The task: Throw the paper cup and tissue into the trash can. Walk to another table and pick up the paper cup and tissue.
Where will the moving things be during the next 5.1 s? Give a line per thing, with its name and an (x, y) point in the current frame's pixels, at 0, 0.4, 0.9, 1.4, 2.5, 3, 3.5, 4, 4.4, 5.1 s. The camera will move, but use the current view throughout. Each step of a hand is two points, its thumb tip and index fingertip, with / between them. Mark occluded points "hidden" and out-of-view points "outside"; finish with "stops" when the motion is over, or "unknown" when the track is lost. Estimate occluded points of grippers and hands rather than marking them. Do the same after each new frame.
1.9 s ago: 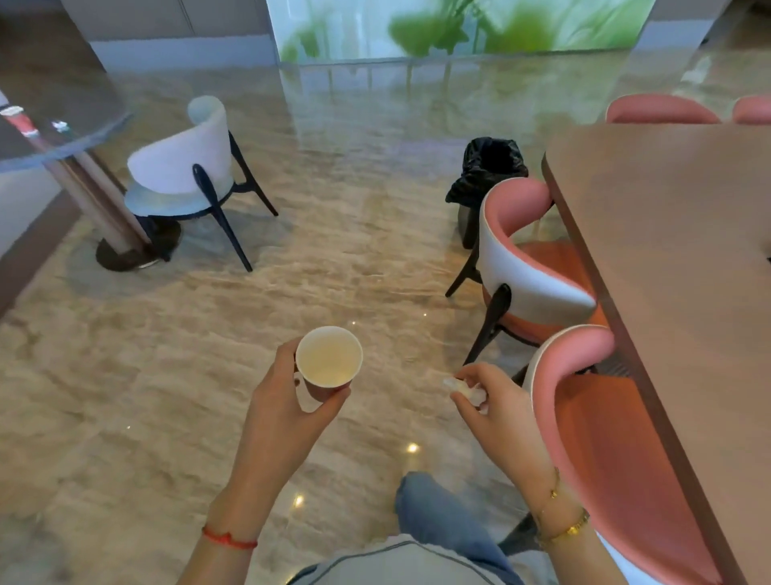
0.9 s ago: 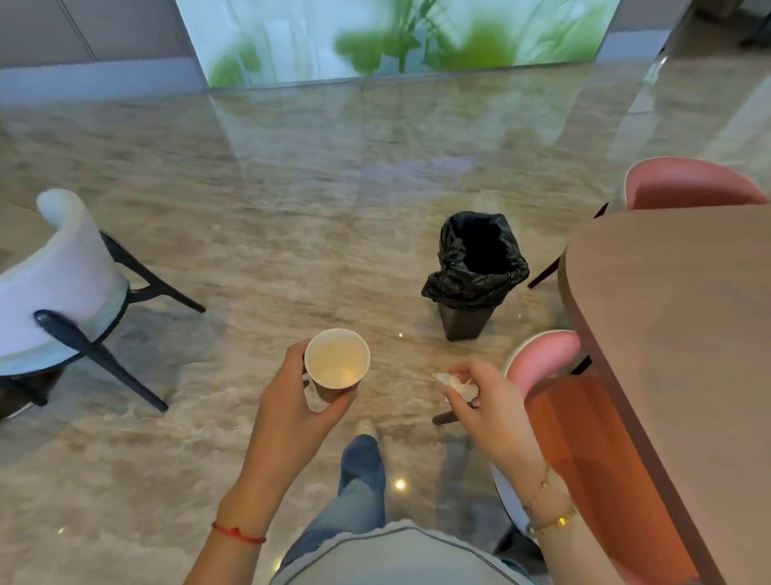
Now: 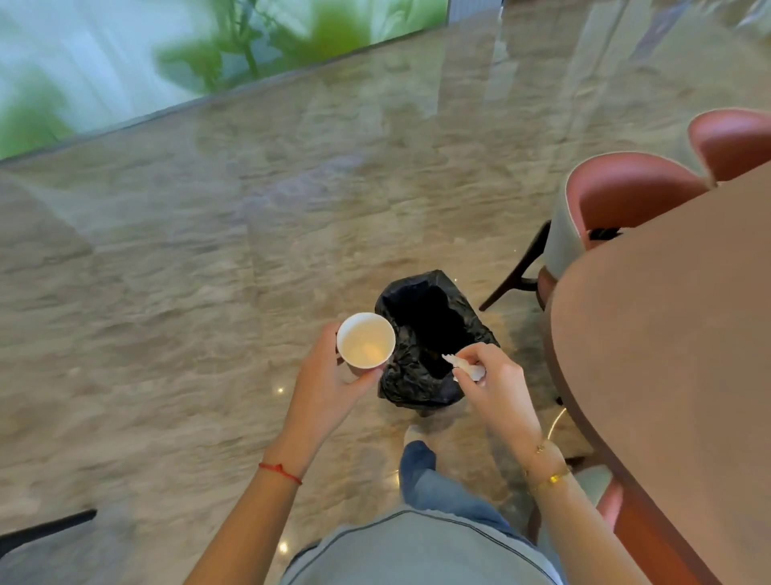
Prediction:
red paper cup: (365, 343) (405, 260) (420, 274) (423, 255) hidden hidden hidden hidden hidden hidden
crumpled white tissue: (466, 368) (463, 282) (443, 291) hidden hidden hidden hidden hidden hidden hidden
left hand: (386, 370)/(355, 324) (418, 277)/(401, 247) (415, 265)/(409, 241) (391, 238)/(393, 225) (404, 268)/(421, 257) (465, 401)/(496, 400) outside unknown
right hand: (459, 370)/(457, 361) (458, 282)/(460, 280) (458, 274)/(462, 269) (472, 257)/(480, 244) (479, 369)/(511, 362) outside outside unknown

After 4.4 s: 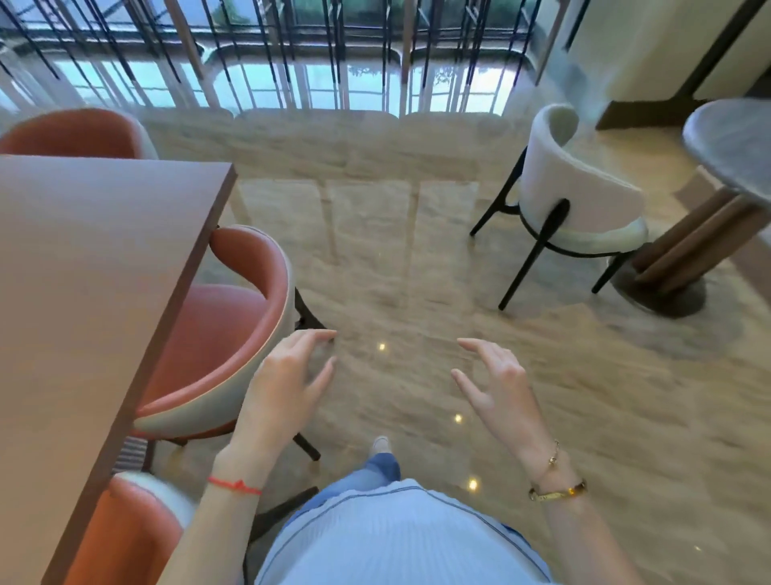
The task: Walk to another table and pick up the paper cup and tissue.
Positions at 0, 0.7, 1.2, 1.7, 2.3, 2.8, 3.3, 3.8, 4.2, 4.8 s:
left hand: (334, 362)/(333, 337) (359, 160)/(360, 147) (361, 76)/(362, 66) (365, 16)/(366, 8) outside outside outside outside outside outside
right hand: (454, 375)/(458, 347) (438, 172)/(443, 159) (429, 77)/(431, 68) (420, 25)/(422, 17) outside outside outside outside outside outside

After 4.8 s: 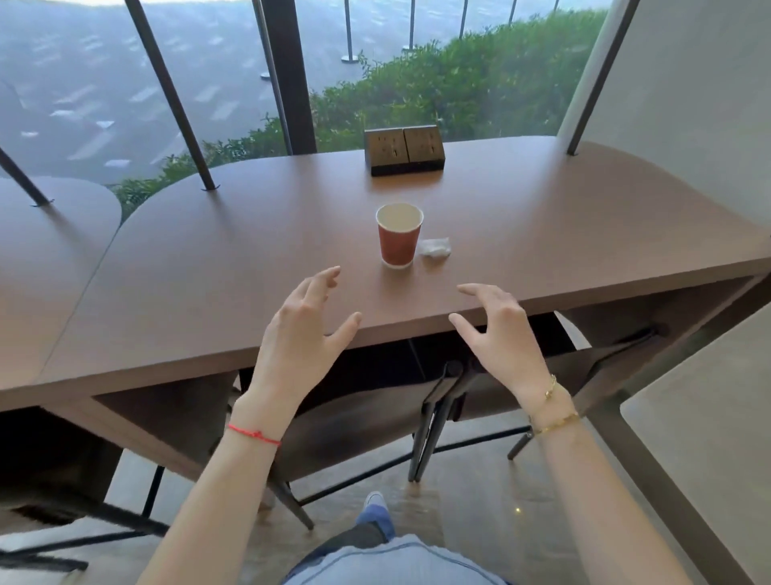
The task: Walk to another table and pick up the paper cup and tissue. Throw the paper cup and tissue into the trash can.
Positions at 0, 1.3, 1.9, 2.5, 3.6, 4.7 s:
red paper cup: (399, 234) (351, 271) outside hidden hidden hidden
crumpled white tissue: (435, 247) (429, 278) (317, 432) outside hidden hidden
left hand: (358, 315)/(336, 266) (380, 289)/(335, 258) outside unknown
right hand: (454, 318)/(459, 290) (430, 278)/(429, 278) (320, 441)/(311, 436) outside unknown

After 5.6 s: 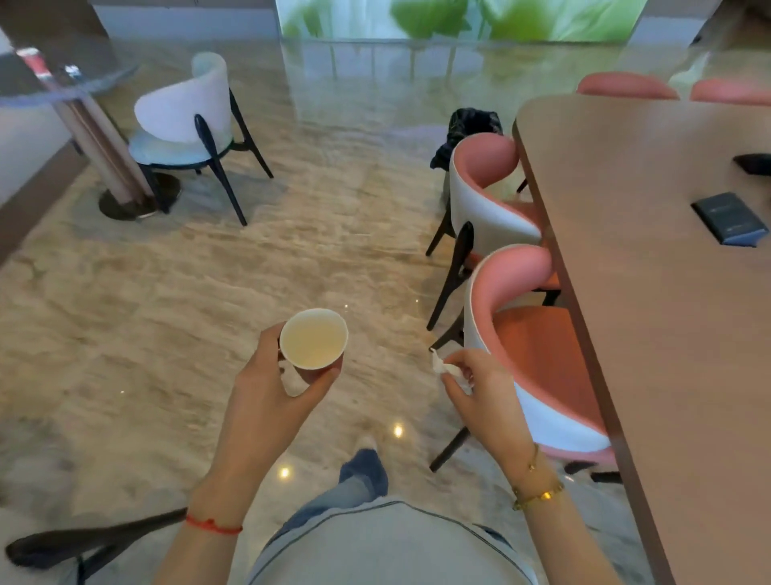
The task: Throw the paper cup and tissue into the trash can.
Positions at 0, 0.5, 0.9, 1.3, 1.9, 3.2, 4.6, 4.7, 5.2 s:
red paper cup: (313, 344) (337, 157) (358, 78) (372, 43) (415, 8) (486, 62) hidden hidden hidden
crumpled white tissue: (448, 368) (422, 206) (423, 122) (423, 78) (446, 42) (488, 71) hidden hidden hidden
left hand: (339, 376)/(302, 327) (351, 173)/(332, 151) (369, 89)/(353, 74) (381, 51)/(368, 41) (417, 17)/(414, 3) (482, 60)/(486, 58) (399, 18)/(397, 16) (387, 18)/(383, 16) (317, 28)/(310, 25)
right hand: (444, 375)/(445, 365) (419, 210)/(419, 205) (421, 124)/(421, 122) (421, 79)/(422, 78) (444, 44)/(444, 43) (496, 72)/(499, 76) (440, 23)/(440, 21) (426, 22)/(424, 19) (347, 31)/(341, 27)

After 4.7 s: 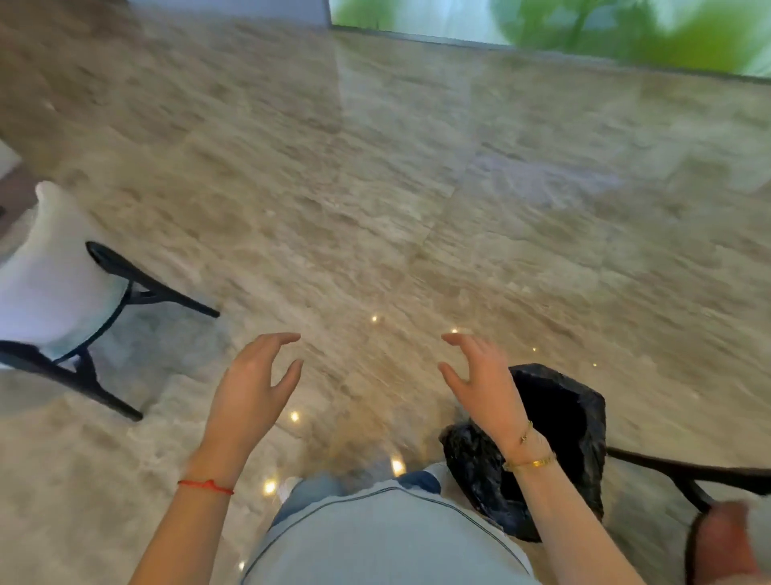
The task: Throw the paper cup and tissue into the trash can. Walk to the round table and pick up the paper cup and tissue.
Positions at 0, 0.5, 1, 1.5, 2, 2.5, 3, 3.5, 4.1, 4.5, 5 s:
left hand: (300, 364)/(299, 340) outside outside outside outside outside outside outside outside outside outside
right hand: (440, 363)/(442, 336) (152, 410)/(146, 379) outside outside outside outside outside outside outside outside outside

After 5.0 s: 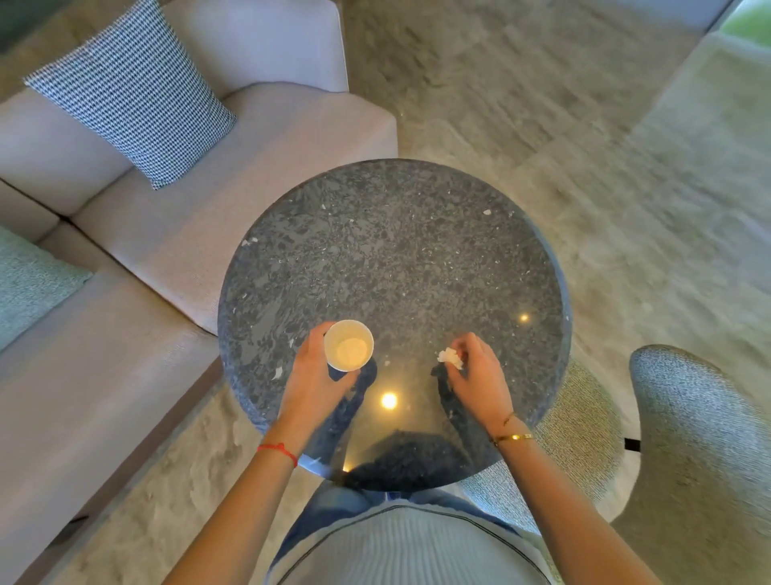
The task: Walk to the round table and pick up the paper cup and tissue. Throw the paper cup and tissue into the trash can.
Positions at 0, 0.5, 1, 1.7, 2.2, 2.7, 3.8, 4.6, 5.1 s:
red paper cup: (348, 347) (339, 410) outside outside outside outside hidden outside outside
crumpled white tissue: (449, 358) (473, 446) outside outside outside outside hidden outside hidden
left hand: (360, 370)/(337, 329) (350, 450)/(329, 394) outside outside outside outside unknown
right hand: (448, 362)/(453, 354) (467, 449)/(479, 445) outside outside outside unknown

